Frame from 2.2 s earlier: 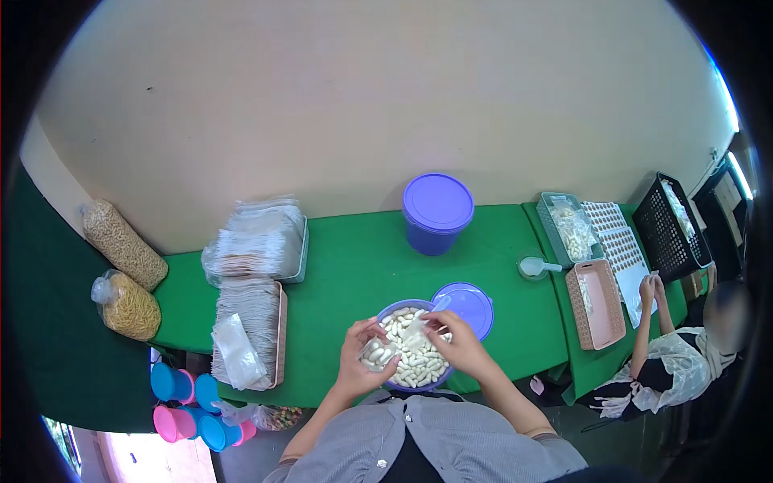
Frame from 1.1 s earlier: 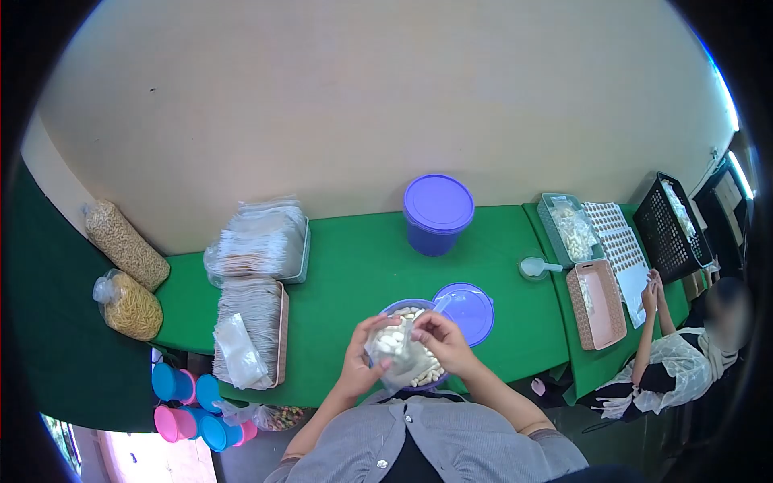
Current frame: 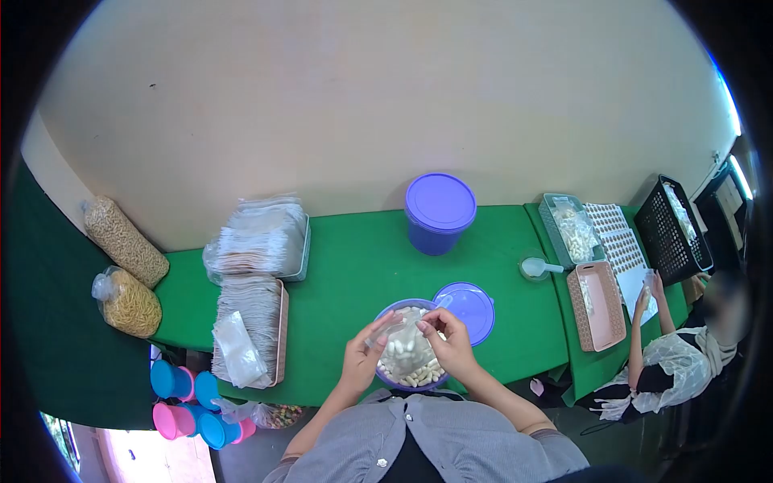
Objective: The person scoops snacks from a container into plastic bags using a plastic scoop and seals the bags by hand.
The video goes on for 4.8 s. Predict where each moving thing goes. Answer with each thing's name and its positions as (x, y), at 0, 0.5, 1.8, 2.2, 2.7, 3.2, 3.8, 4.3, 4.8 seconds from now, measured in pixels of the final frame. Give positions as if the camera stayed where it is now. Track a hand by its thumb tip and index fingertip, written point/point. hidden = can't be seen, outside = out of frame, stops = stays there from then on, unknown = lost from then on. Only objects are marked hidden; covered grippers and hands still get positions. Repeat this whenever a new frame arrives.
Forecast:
clear zip bag of white snacks: (403, 344) (402, 356) (408, 334) (404, 329) (401, 327) (405, 350) (407, 353) (408, 359) (406, 344)
left hand: (386, 335)/(389, 311) (388, 336)/(390, 327) (376, 327)/(374, 304) (378, 329)/(358, 303) (406, 350)/(394, 318) (398, 342)/(394, 325) (397, 340)/(388, 318) (380, 334)/(384, 313) (404, 348)/(398, 317)
right hand: (419, 325)/(422, 326) (407, 342)/(411, 337) (429, 323)/(423, 319) (426, 330)/(421, 320) (407, 349)/(401, 331) (405, 348)/(401, 335) (411, 336)/(401, 332) (423, 325)/(401, 325) (425, 330)/(405, 322)

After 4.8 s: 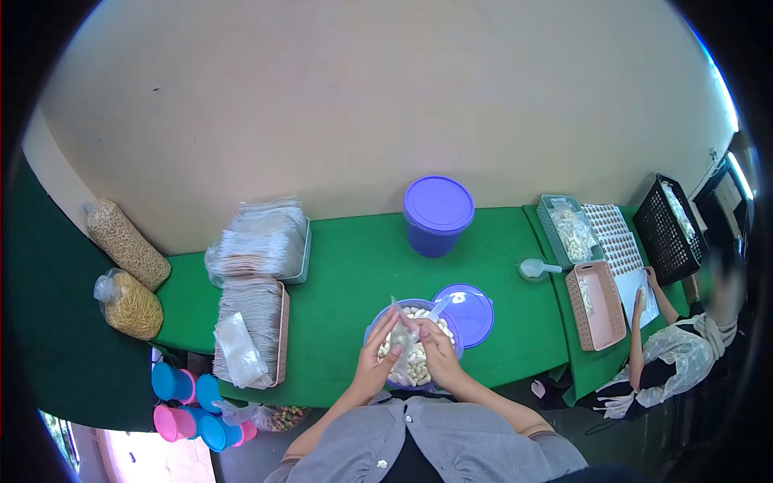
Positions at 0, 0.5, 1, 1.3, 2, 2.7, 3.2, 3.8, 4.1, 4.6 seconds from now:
clear zip bag of white snacks: (403, 342) (404, 358) (408, 360) (412, 346) (397, 333) (430, 317) (565, 242) (574, 223) (571, 229) (571, 229)
left hand: (402, 346)/(396, 316) (379, 339)/(393, 333) (374, 337)/(398, 333) (401, 346)/(406, 329) (397, 339)/(388, 325) (433, 325)/(417, 305) (434, 297)/(431, 291) (419, 292)/(416, 290) (399, 300)/(397, 297) (274, 373)/(252, 356)
right hand: (422, 328)/(403, 321) (411, 326)/(403, 333) (425, 316)/(412, 335) (435, 312)/(417, 326) (411, 352)/(411, 332) (459, 344)/(456, 323) (583, 260)/(580, 260) (579, 231)/(587, 232) (539, 241)/(549, 231) (427, 286)/(430, 262)

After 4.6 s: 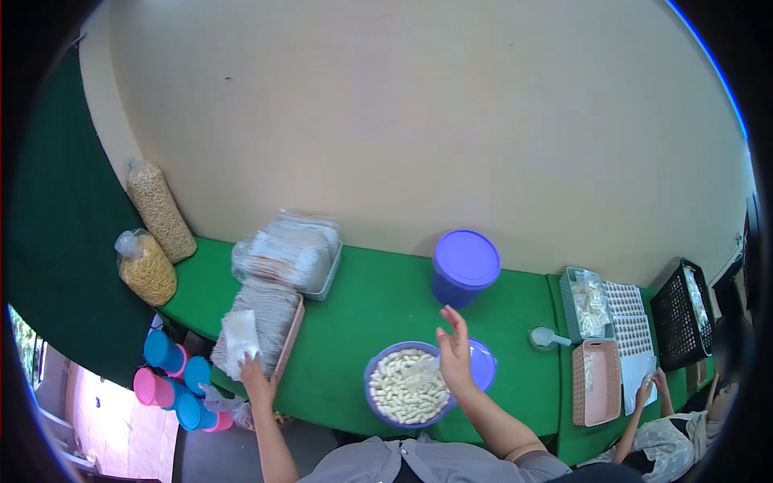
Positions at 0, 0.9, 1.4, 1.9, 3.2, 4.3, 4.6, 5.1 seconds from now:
clear zip bag of white snacks: (242, 336) (239, 345) (251, 350) (242, 341) (344, 358) (391, 355) (406, 354) (407, 357)
left hand: (271, 375)/(255, 354) (252, 375)/(253, 369) (243, 367)/(234, 352) (238, 359)/(226, 345) (309, 363)/(290, 341) (417, 389)/(407, 374) stops
right hand: (440, 332)/(447, 310) (256, 363)/(264, 367) (257, 369)/(272, 360) (258, 355)/(263, 354) (363, 396)/(366, 398) (413, 384)/(411, 369) (423, 381)/(418, 369) (422, 382)/(417, 368)

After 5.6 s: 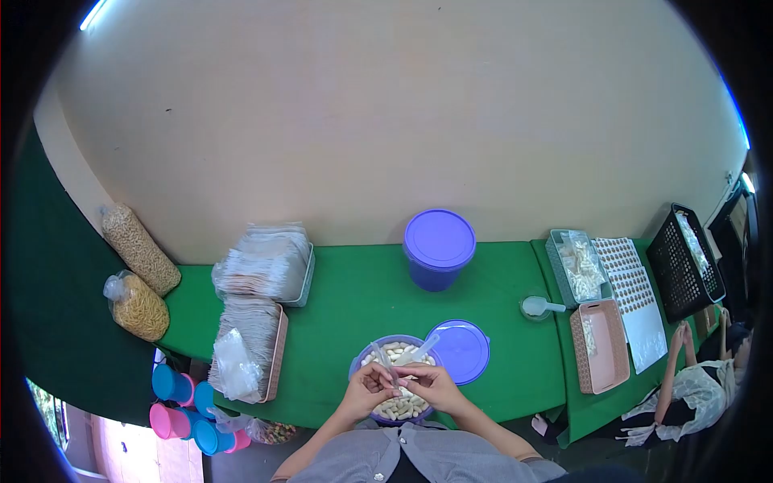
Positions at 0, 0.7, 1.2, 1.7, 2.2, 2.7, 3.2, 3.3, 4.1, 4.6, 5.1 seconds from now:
clear zip bag of white snacks: (385, 362) (385, 360) (390, 357) (400, 355) (394, 371) (392, 386) (378, 383) (365, 382) (364, 385) (358, 382) (343, 383)
left hand: (398, 391)/(389, 379) (404, 401)/(400, 392) (403, 389)/(393, 380) (396, 383)/(388, 386) (389, 390)/(385, 358) (404, 401)/(401, 371) (390, 389)/(380, 369) (380, 378)/(365, 365) (348, 361)/(345, 360) (347, 367)/(342, 349) (336, 364)/(323, 358)
right hand: (402, 383)/(393, 370) (403, 377)/(399, 372) (401, 382)/(402, 388) (407, 377)/(412, 380) (399, 391)/(407, 395) (401, 389)/(410, 396) (407, 381)/(411, 380) (398, 392)/(400, 361) (382, 413)/(378, 379) (379, 403)/(376, 390) (398, 380)/(399, 361)

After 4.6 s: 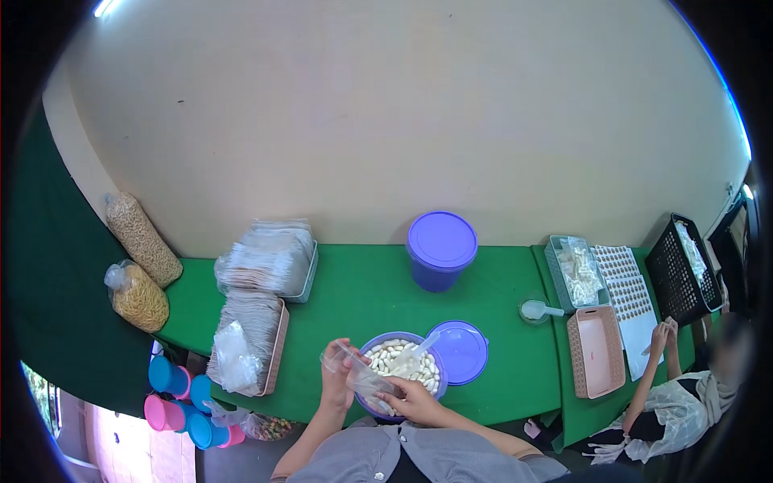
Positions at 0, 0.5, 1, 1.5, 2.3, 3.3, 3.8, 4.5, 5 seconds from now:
clear zip bag of white snacks: (359, 374) (345, 375) (316, 361) (316, 361) (322, 362) (326, 364) (330, 361) (348, 365) (360, 367)
clear plastic scoop: (414, 355) (414, 355) (404, 362) (428, 354) (407, 369) (400, 370) (400, 368) (397, 363) (403, 351)
left hand: (349, 359)/(345, 341) (339, 355)/(325, 350) (319, 347)/(303, 339) (321, 345)/(305, 336) (326, 347)/(311, 338) (332, 350)/(317, 340) (345, 353)/(330, 339) (360, 367)/(350, 348) (373, 371)/(362, 351)
right hand: (379, 397)/(376, 384) (398, 374)/(400, 356) (413, 371)/(414, 351) (437, 367)/(436, 354) (406, 367)/(406, 366) (413, 357)/(406, 359) (418, 358)/(411, 357) (427, 352)/(419, 352) (443, 339)/(435, 338)

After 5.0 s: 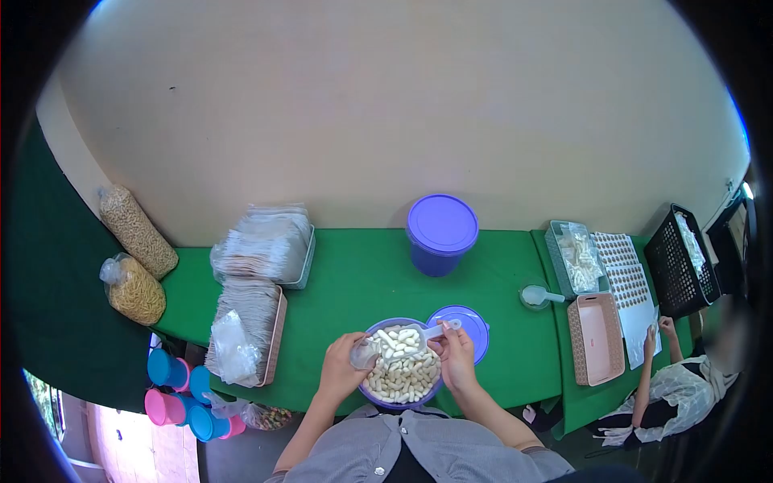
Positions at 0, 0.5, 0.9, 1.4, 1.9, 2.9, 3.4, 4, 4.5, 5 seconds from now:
clear plastic scoop: (409, 339) (408, 342) (407, 345) (403, 353) (412, 345) (399, 363) (413, 336) (404, 345) (399, 348) (392, 348)
left hand: (376, 359)/(364, 338) (376, 363)/(368, 337) (386, 373)/(383, 341) (391, 375)/(387, 342) (389, 367)/(382, 340) (377, 356)/(368, 338) (374, 357)/(364, 336) (380, 371)/(377, 340) stops
right hand: (447, 325)/(439, 324) (447, 326)/(438, 324) (438, 329)/(431, 327) (418, 357)/(425, 342) (437, 340)/(438, 330) (407, 349)/(403, 353) (452, 316)/(439, 320) (438, 328)/(429, 325) (428, 335)/(421, 329) (417, 338)/(412, 332)

